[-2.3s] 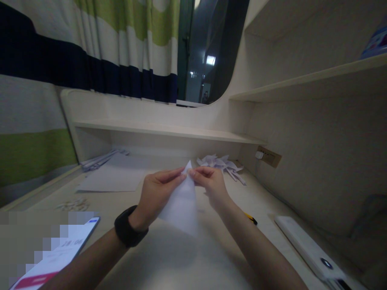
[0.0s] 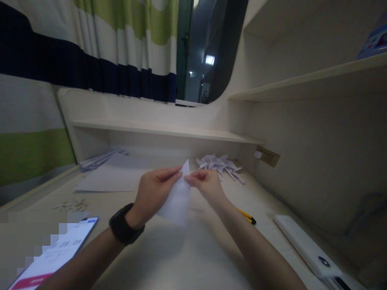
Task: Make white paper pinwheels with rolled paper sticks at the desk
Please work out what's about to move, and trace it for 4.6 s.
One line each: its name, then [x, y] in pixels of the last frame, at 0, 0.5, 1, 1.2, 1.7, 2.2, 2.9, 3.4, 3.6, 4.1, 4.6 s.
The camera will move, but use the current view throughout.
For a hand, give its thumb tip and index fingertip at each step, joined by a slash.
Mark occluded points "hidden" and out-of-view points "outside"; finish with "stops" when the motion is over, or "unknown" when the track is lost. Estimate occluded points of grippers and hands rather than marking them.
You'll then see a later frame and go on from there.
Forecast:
white folded paper square: [178, 198] [175, 195] [173, 193] [171, 190] [169, 188] [169, 187] [166, 185] [166, 211] [167, 232] [159, 255] [170, 251]
left hand: [181, 174]/[183, 168] [178, 170]/[180, 164] [175, 167]/[176, 160] [173, 165]/[174, 159] [170, 163]/[171, 156] [168, 161]/[167, 155] [165, 159]/[163, 153] [174, 178]/[178, 169] [170, 211]/[171, 215] [163, 228]/[155, 239] [135, 210]/[134, 218]
right hand: [184, 177]/[186, 181] [181, 182]/[185, 186] [179, 183]/[184, 189] [178, 185]/[182, 191] [177, 186]/[182, 192] [176, 189]/[182, 194] [175, 193]/[180, 198] [176, 208]/[182, 211] [174, 225]/[180, 224] [174, 232]/[176, 230] [183, 233]/[184, 232]

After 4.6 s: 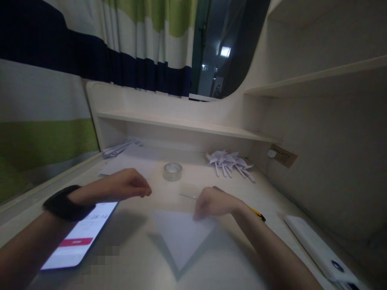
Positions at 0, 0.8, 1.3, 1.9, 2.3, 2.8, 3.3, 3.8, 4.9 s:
white folded paper square: [183, 234] [169, 248] [160, 250] [161, 244] [164, 247] [161, 243] [184, 223] [194, 207] [190, 226]
yellow utility knife: [250, 209] [250, 209] [250, 209] [250, 209] [250, 209] [250, 209] [250, 209] [250, 209] [238, 202]
left hand: [153, 194]/[152, 201] [178, 223]/[179, 228] [172, 226]/[170, 232] [170, 220]/[166, 225] [174, 224]/[173, 229] [171, 222]/[169, 225] [179, 210]/[176, 218] [162, 179]/[164, 183] [190, 241]/[192, 214]
right hand: [195, 220]/[195, 219] [186, 232]/[189, 230] [193, 237]/[196, 238] [197, 214]/[194, 216] [183, 226]/[181, 226] [211, 223]/[211, 229] [203, 205]/[207, 211] [216, 196]/[216, 202] [236, 202]/[239, 204]

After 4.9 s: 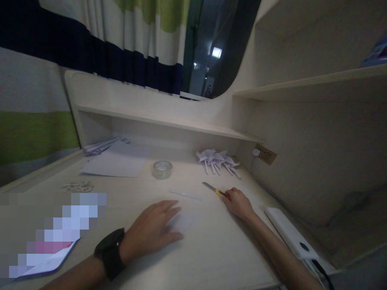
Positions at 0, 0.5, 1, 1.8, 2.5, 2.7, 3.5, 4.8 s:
white folded paper square: [180, 221] [176, 226] [176, 225] [178, 219] [179, 218] [179, 218] [180, 218] [164, 219]
yellow utility knife: [225, 197] [230, 208] [222, 231] [209, 224] [208, 219] [209, 220] [209, 215] [208, 216]
left hand: [180, 235]/[182, 210] [173, 240]/[179, 218] [175, 231]/[180, 221] [174, 232]/[181, 221] [173, 231]/[183, 222] [175, 231]/[183, 223] [173, 232]/[183, 222] [194, 233]/[200, 216]
right hand: [224, 197]/[226, 199] [232, 214]/[229, 210] [229, 240]/[216, 227] [216, 231]/[205, 224] [215, 226]/[205, 221] [216, 227]/[206, 223] [215, 221]/[206, 217] [214, 225]/[206, 220]

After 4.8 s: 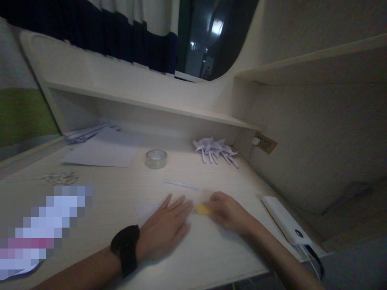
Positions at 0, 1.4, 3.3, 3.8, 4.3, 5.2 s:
white folded paper square: [158, 211] [157, 212] [164, 227] [167, 216] [166, 215] [163, 213]
yellow utility knife: [205, 209] [205, 211] [226, 202] [223, 208] [223, 214] [194, 226]
left hand: [190, 224]/[197, 207] [188, 228]/[190, 203] [157, 248]/[166, 214] [162, 236]/[166, 212] unknown
right hand: [211, 215]/[203, 210] [210, 215]/[204, 211] [226, 193]/[219, 190] [222, 198]/[215, 194] [218, 206]/[212, 199] [195, 235]/[187, 216]

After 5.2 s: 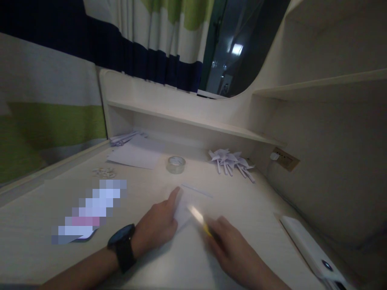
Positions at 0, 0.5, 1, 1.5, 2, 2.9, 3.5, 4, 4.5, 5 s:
white folded paper square: [181, 214] [183, 234] [179, 228] [185, 228] [186, 226] [186, 227] [187, 229] [188, 230] [185, 226] [179, 221]
yellow utility knife: [209, 230] [204, 231] [207, 223] [206, 222] [210, 228] [210, 231] [209, 231] [208, 229] [231, 226] [232, 217]
left hand: [170, 219]/[179, 188] [186, 215]/[196, 208] [183, 216]/[184, 202] [178, 227]/[190, 213] [177, 225]/[188, 211] [182, 231]/[188, 211] [181, 230]/[190, 210] [181, 231]/[191, 211] [182, 226]/[188, 210] [174, 240]/[183, 207]
right hand: [210, 238]/[202, 220] [208, 237]/[207, 234] [209, 227]/[206, 224] [209, 225]/[204, 220] [214, 232]/[209, 227] [214, 237]/[209, 230] [212, 236]/[207, 233] [210, 233]/[207, 231] [231, 230]/[225, 226] [233, 221]/[226, 214]

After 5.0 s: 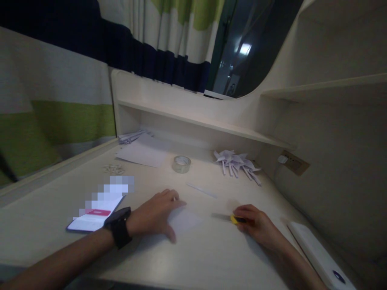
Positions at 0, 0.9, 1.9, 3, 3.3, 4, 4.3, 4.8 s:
white folded paper square: [184, 220] [179, 221] [193, 200] [191, 205] [184, 213] [185, 220] [184, 223] [183, 225]
yellow utility knife: [238, 219] [251, 222] [251, 222] [251, 222] [251, 222] [244, 216] [241, 219] [244, 220]
left hand: [179, 238]/[189, 206] [175, 185]/[175, 176] [181, 196]/[186, 190] [174, 191]/[179, 188] [177, 194]/[186, 190] [183, 234]/[197, 213] [183, 238]/[196, 214] [183, 242]/[196, 215]
right hand: [238, 224]/[231, 216] [198, 213]/[195, 212] [209, 201]/[208, 198] [215, 207]/[211, 201] [207, 215]/[204, 208] [231, 215]/[228, 208] [244, 226]/[239, 215] [249, 228]/[248, 223]

